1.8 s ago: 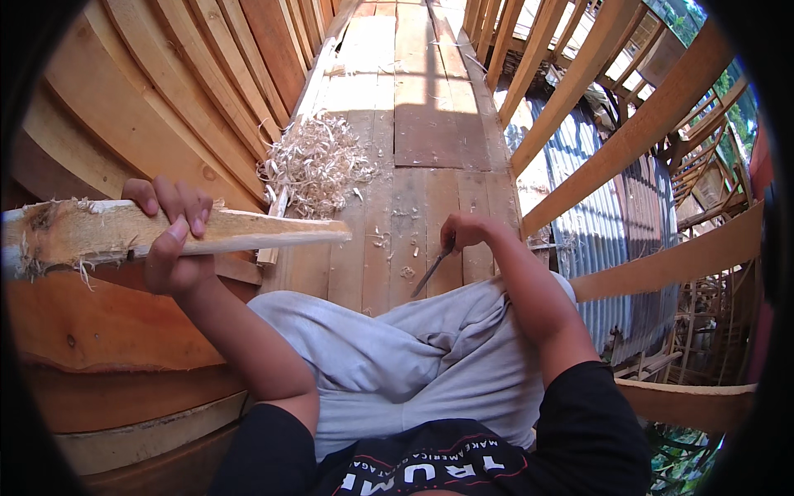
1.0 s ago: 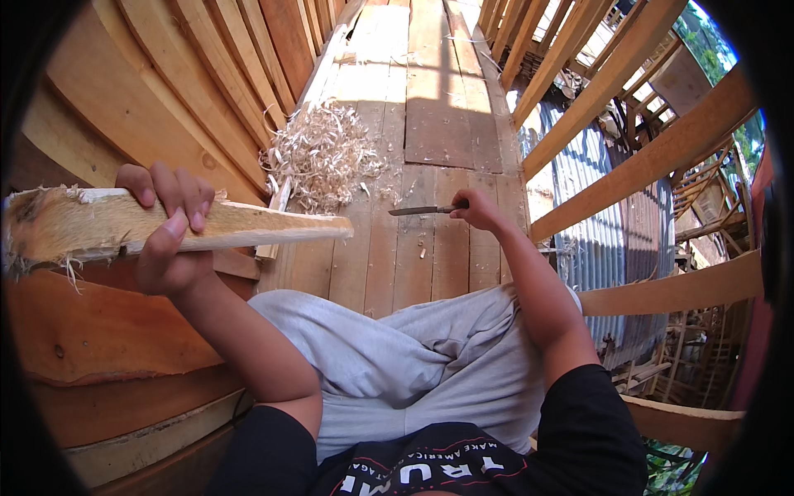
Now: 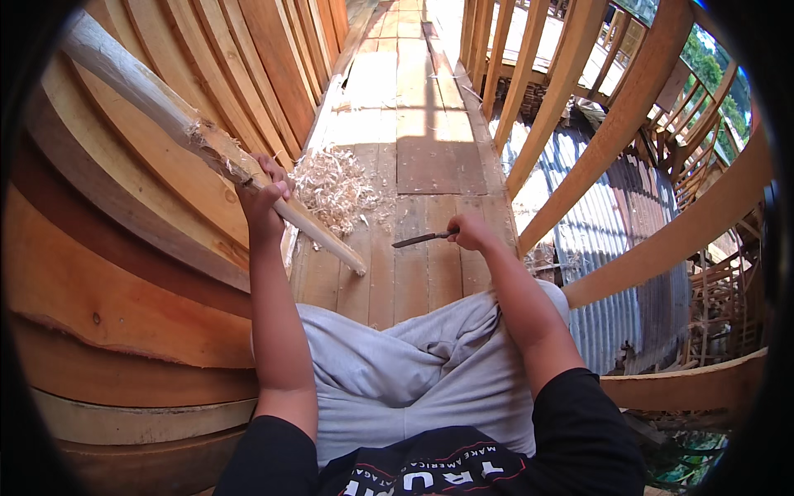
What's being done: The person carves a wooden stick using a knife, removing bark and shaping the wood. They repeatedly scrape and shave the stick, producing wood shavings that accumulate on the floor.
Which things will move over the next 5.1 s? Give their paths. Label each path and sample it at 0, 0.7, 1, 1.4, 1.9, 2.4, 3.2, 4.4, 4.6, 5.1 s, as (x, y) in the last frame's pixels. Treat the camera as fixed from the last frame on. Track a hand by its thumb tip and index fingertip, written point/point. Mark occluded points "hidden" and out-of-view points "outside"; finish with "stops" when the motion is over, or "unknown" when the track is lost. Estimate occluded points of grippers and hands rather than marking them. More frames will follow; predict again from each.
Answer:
tapered wooden stick: (236, 162) (204, 204) (205, 208) (201, 214) (221, 211) (212, 201) (222, 193) (241, 190) (245, 183) (243, 173)
knife: (428, 237) (419, 279) (418, 272) (415, 235) (432, 217) (376, 212) (373, 223) (373, 222) (372, 219) (359, 215)
left hand: (281, 187)/(265, 169) (250, 216)/(236, 201) (249, 217)/(234, 203) (250, 219)/(232, 207) (270, 217)/(251, 206) (262, 208)/(246, 196) (263, 204)/(245, 189) (286, 186)/(259, 155) (282, 178)/(265, 141) (277, 177)/(269, 159)
right hand: (450, 241)/(450, 234) (436, 273)/(429, 264) (434, 263)/(429, 254) (435, 234)/(436, 229) (423, 234)/(428, 222) (387, 231)/(386, 213) (374, 242)/(384, 224) (377, 231)/(379, 246) (376, 226)/(378, 246) (364, 222)/(371, 242)

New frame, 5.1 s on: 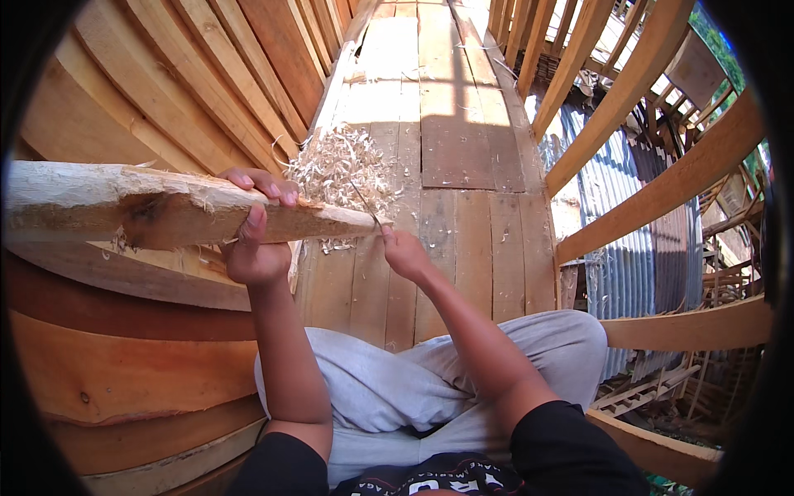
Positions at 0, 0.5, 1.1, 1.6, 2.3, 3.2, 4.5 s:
tapered wooden stick: (208, 208) (210, 207) (201, 215) (204, 221) (187, 231) (198, 210) (221, 189)
knife: (373, 217) (365, 220) (373, 221) (389, 227) (323, 230) (346, 224) (358, 223)
left hand: (257, 210)/(245, 181) (238, 211)/(244, 186) (205, 222)/(210, 199) (211, 243)/(219, 214) (202, 252)/(208, 222) (226, 183)/(214, 186) (266, 166)/(251, 166)
right hand: (379, 227)/(388, 249) (370, 227)/(376, 245) (370, 230)/(376, 248) (392, 234)/(397, 249) (343, 239)/(355, 261) (359, 232)/(368, 254) (365, 235)/(371, 253)

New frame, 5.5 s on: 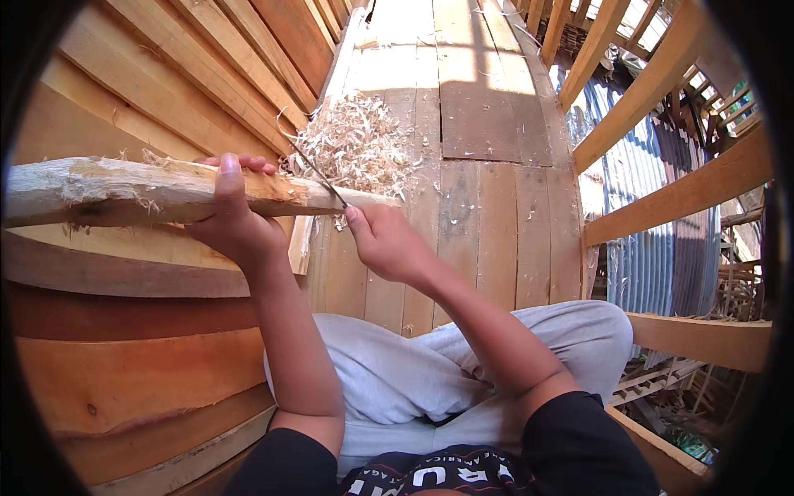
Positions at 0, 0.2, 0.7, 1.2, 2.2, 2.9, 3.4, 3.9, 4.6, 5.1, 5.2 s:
tapered wooden stick: (192, 192) (182, 191) (202, 188) (175, 194) (189, 195) (188, 186) (177, 192) (186, 194) (181, 197) (196, 197) (195, 192)
knife: (333, 188) (326, 195) (333, 191) (320, 203) (341, 191) (374, 197) (329, 197) (331, 198) (374, 205) (344, 199) (365, 191)
left hand: (229, 160)/(220, 162) (209, 160)/(203, 162) (245, 152)/(232, 153) (213, 159)/(195, 160) (230, 156)/(217, 160) (229, 150)/(220, 156) (213, 160)/(201, 161) (226, 171)/(217, 167) (215, 180)/(207, 173) (231, 174)/(224, 171) (227, 172)/(221, 167)
right hand: (355, 213)/(368, 236) (349, 217)/(362, 237) (345, 213)/(357, 237) (344, 222)/(362, 243) (356, 201)/(370, 229) (381, 207)/(390, 232) (352, 216)/(363, 236) (365, 209)/(374, 231) (383, 214)/(390, 237) (362, 212)/(374, 238) (378, 210)/(387, 236)

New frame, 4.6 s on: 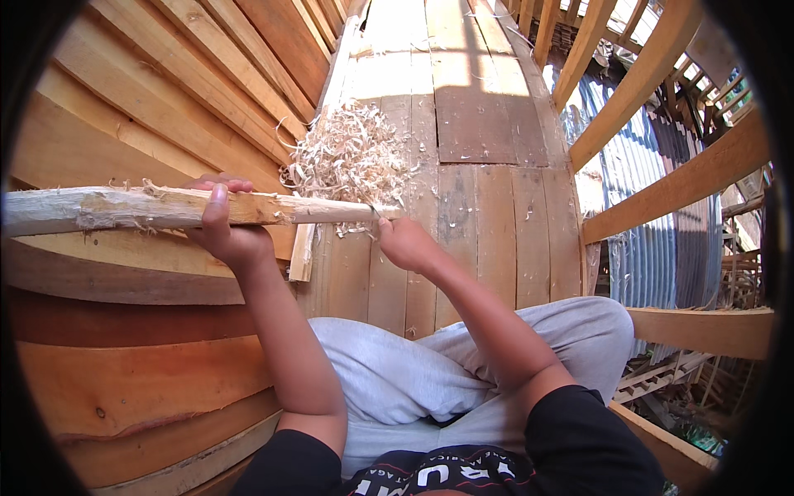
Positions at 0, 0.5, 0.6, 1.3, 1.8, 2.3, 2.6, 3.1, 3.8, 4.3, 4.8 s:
tapered wooden stick: (186, 208) (200, 208) (199, 203) (182, 207) (219, 194) (210, 204) (205, 200) (191, 212) (193, 207) (190, 223) (191, 214)
knife: (373, 211) (344, 206) (364, 197) (335, 207) (348, 196) (337, 202) (377, 204) (332, 207) (387, 208) (346, 214) (337, 203)
left hand: (218, 192)/(210, 185) (234, 186)/(227, 182) (230, 183)/(224, 179) (209, 177)/(199, 178) (261, 161)/(251, 164) (247, 172)/(235, 171) (238, 170)/(236, 169) (217, 178)/(221, 176) (219, 185)/(212, 181) (213, 209)/(206, 197) (215, 194)/(210, 188)
right hand: (382, 220)/(390, 242) (361, 218)/(375, 243) (377, 216)/(387, 241) (353, 223)/(366, 243) (363, 205)/(372, 231) (360, 211)/(369, 237) (382, 212)/(387, 234) (358, 219)/(366, 245) (390, 217)/(397, 240) (363, 225)/(375, 247) (362, 219)/(376, 248)

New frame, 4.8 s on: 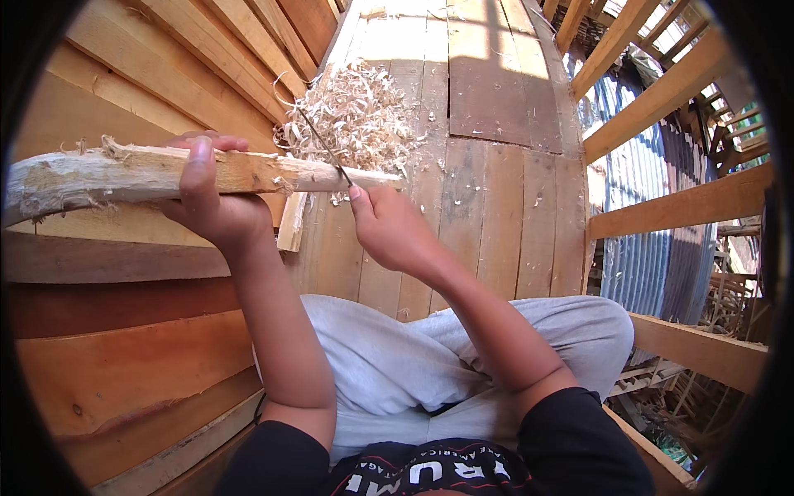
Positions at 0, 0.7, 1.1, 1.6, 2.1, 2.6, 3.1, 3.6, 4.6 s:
knife: (339, 167) (366, 176) (361, 180) (393, 180) (371, 170) (380, 176) (338, 166) (390, 172) (354, 169)
left hand: (197, 150)/(192, 142) (209, 146)/(205, 138) (200, 162)/(194, 148) (213, 161)/(207, 140) (191, 154)/(189, 143) (190, 140)/(205, 136) (205, 125)/(225, 136) (209, 124)/(221, 133) (202, 132)/(212, 135)
right hand: (365, 187)/(378, 220) (381, 185)/(389, 214) (375, 191)/(391, 219) (405, 201)/(420, 227) (387, 190)/(401, 221) (384, 188)/(389, 215) (364, 181)/(369, 210) (389, 184)/(391, 206) (373, 182)/(379, 206)

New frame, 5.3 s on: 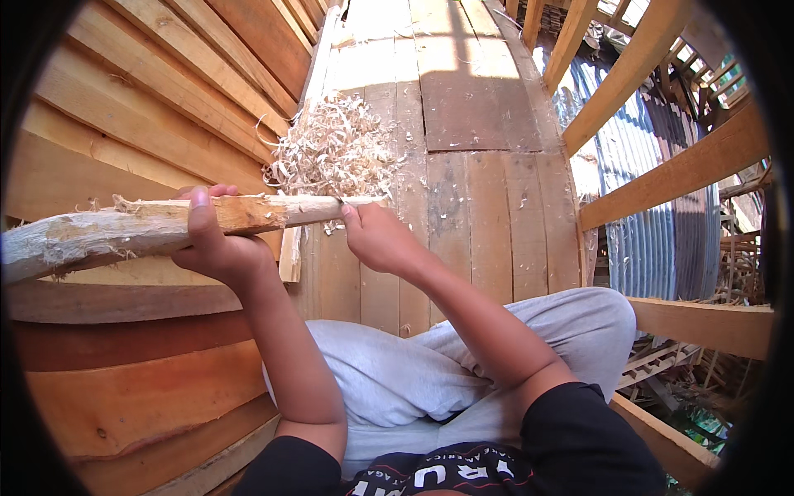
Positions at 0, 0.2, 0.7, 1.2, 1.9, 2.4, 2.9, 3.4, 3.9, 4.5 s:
tapered wooden stick: (174, 223) (178, 217) (156, 229) (160, 222) (168, 224) (166, 223) (174, 221) (166, 284) (154, 341) (143, 375)
knife: (340, 201) (387, 202) (350, 203) (369, 197) (343, 194) (388, 207) (390, 210) (399, 219) (423, 222) (405, 230)
left hand: (195, 191)/(196, 188) (206, 193)/(202, 188) (177, 207)/(178, 203) (186, 197)/(185, 195) (187, 201)/(187, 201) (186, 201)/(186, 198) (196, 206)/(192, 198) (231, 265)/(211, 253) (191, 319)/(170, 311) (155, 353)/(139, 345)
right hand: (356, 205)/(368, 231) (388, 206)/(395, 231) (365, 213)/(376, 232) (379, 210)/(388, 234) (364, 210)/(379, 236) (388, 213)/(398, 239) (393, 220)/(404, 246) (410, 237)/(418, 256) (436, 230)/(444, 232) (427, 240)/(425, 229)

